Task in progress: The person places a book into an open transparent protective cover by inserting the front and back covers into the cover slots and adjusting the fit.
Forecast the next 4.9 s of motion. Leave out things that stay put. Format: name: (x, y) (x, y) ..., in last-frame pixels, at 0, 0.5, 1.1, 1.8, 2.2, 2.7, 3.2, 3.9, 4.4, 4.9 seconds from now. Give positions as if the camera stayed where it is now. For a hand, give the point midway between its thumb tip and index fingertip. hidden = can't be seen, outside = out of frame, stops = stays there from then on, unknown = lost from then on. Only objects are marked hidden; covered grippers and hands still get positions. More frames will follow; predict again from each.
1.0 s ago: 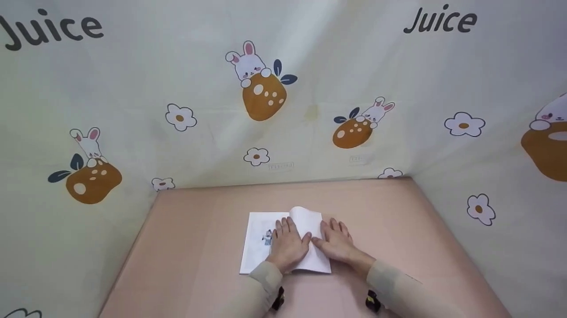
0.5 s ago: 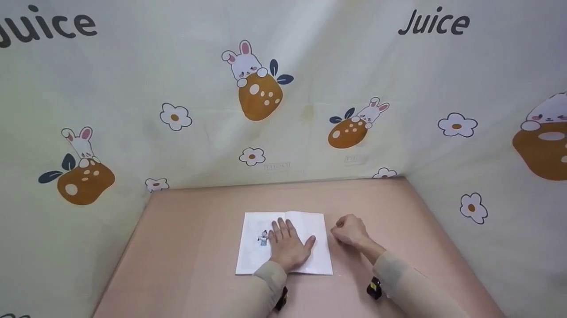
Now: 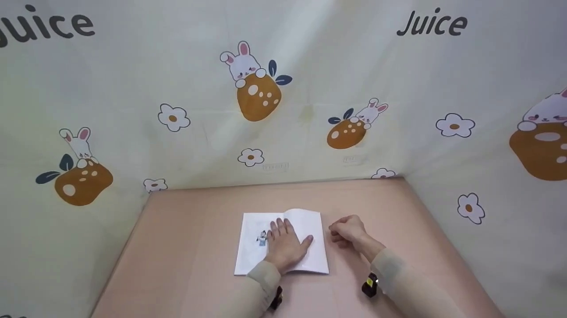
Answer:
white book in a transparent cover: (282, 242) (281, 242) (282, 240) (277, 239) (272, 240) (265, 245) (264, 243) (263, 243) (263, 244) (259, 242)
left hand: (294, 230) (289, 230) (288, 227) (304, 228) (302, 228) (278, 225) (253, 229) (244, 242) (270, 244) (278, 243)
right hand: (327, 231) (323, 230) (316, 227) (305, 217) (299, 214) (302, 222) (309, 227) (310, 232) (309, 232) (306, 234)

